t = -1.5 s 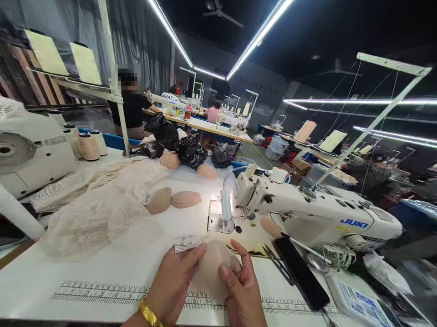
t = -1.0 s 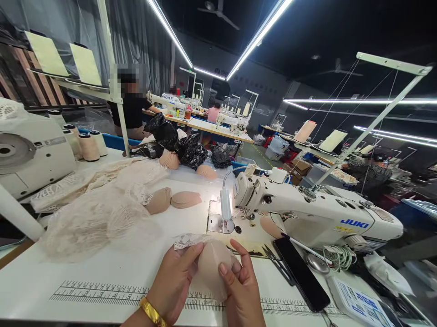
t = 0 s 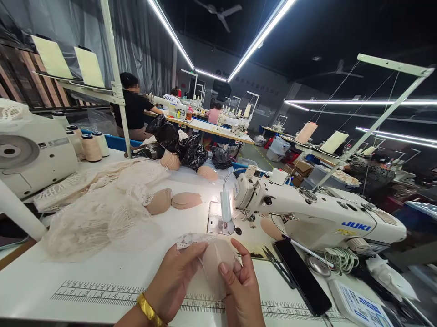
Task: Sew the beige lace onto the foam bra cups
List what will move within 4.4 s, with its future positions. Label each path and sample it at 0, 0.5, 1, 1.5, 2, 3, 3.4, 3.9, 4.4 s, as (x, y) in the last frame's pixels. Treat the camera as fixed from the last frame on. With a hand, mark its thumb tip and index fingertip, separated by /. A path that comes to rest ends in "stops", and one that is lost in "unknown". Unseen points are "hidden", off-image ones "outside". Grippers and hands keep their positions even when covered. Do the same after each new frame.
foam bra cup with beige lace: (212, 262) (208, 255) (219, 265) (226, 257) (226, 255) (222, 244) (223, 242) (224, 236) (223, 235)
left hand: (210, 240)/(211, 241) (210, 227)/(213, 234) (199, 264)/(207, 276) (201, 252)/(214, 258) (198, 250)/(212, 257) unknown
right hand: (224, 260)/(231, 240) (219, 268)/(231, 239) (226, 240)/(221, 249) (237, 234)/(224, 236) (236, 235)/(224, 233) (240, 239)/(230, 243) (243, 239)/(232, 239) (246, 226)/(238, 226) (233, 239)/(228, 231)

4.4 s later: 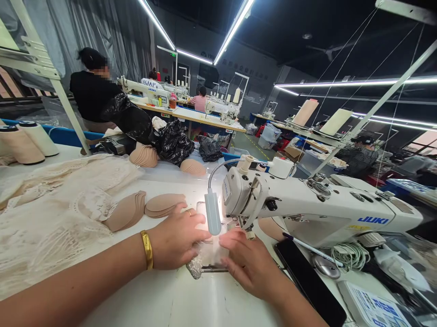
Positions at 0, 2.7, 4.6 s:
foam bra cup with beige lace: (212, 250) (213, 243) (206, 212)
left hand: (194, 249)/(205, 245) (196, 238)/(212, 241) (210, 238)/(207, 239)
right hand: (225, 256)/(218, 246) (237, 234)/(233, 234) (227, 246)/(219, 241)

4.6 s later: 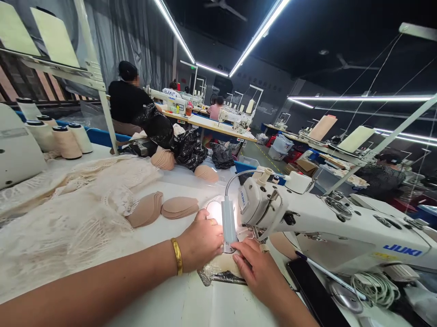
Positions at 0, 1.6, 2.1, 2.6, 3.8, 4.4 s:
beige lace piece: hidden outside outside outside outside (200, 235)
beige foam bra cup: hidden hidden hidden hidden outside (204, 249)
left hand: (222, 244)/(218, 245) outside/(191, 308) unknown
right hand: (238, 255)/(230, 248) (229, 291)/(217, 269) (199, 301)/(198, 302) (208, 268)/(209, 285) (208, 312)/(210, 320) (223, 259)/(213, 266)

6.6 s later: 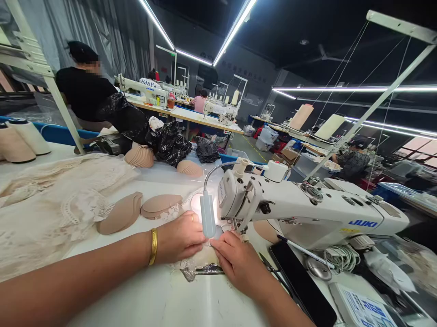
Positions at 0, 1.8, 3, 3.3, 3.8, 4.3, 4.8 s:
beige lace piece: (199, 249) (142, 294) outside (208, 292) (210, 283) (211, 277) (208, 269)
beige foam bra cup: (210, 240) (177, 318) (208, 291) (211, 260) (215, 256) (214, 252) (211, 247)
left hand: (203, 242)/(202, 247) (155, 286)/(165, 270) (176, 319)/outside (193, 273)/(187, 283) (197, 269)/(190, 276) (193, 264)/(189, 273) (187, 248)/(191, 262)
right hand: (222, 250)/(209, 246) outside/(208, 278) (215, 268)/(209, 278) (226, 250)/(213, 258) (228, 249)/(214, 250) (229, 250)/(215, 251) (223, 265)/(210, 276)

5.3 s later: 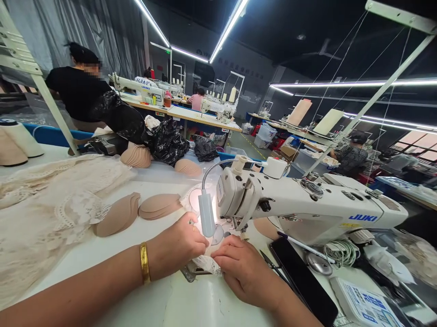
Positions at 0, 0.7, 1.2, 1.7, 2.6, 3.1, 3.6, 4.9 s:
beige lace piece: (208, 262) (216, 248) (215, 247) (203, 260) (207, 253) (208, 252) (211, 252) (204, 230)
beige foam bra cup: (212, 244) (214, 237) (213, 238) (207, 254) (212, 248) (212, 246) (214, 248) (205, 222)
left hand: (189, 243)/(190, 257) (205, 239)/(202, 253) (201, 250)/(202, 255) (190, 277)/(198, 268) (194, 240)/(196, 250) (197, 242)/(198, 252) (192, 244)/(197, 255) (201, 233)/(201, 242)
right hand: (226, 263)/(212, 270) (233, 238)/(221, 238) (235, 242)/(223, 238) (229, 254)/(217, 259) (226, 245)/(215, 228) (232, 239)/(220, 232) (233, 236)/(226, 233) (225, 249)/(212, 244)

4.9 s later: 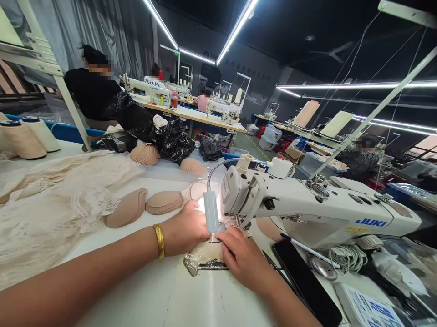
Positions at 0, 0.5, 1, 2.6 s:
beige lace piece: (208, 227) (196, 207) (205, 226) (193, 251)
beige foam bra cup: (208, 219) (201, 209) (205, 214) (199, 217)
stack of tan foam bra cups: (164, 202) (151, 208) (140, 228) (140, 228)
left hand: (204, 229)/(204, 238) (176, 216)/(183, 219) (192, 251)/(192, 265) unknown
right hand: (227, 246)/(214, 241) (227, 246)/(216, 242) (227, 246)/(216, 243) (215, 253)/(202, 244)

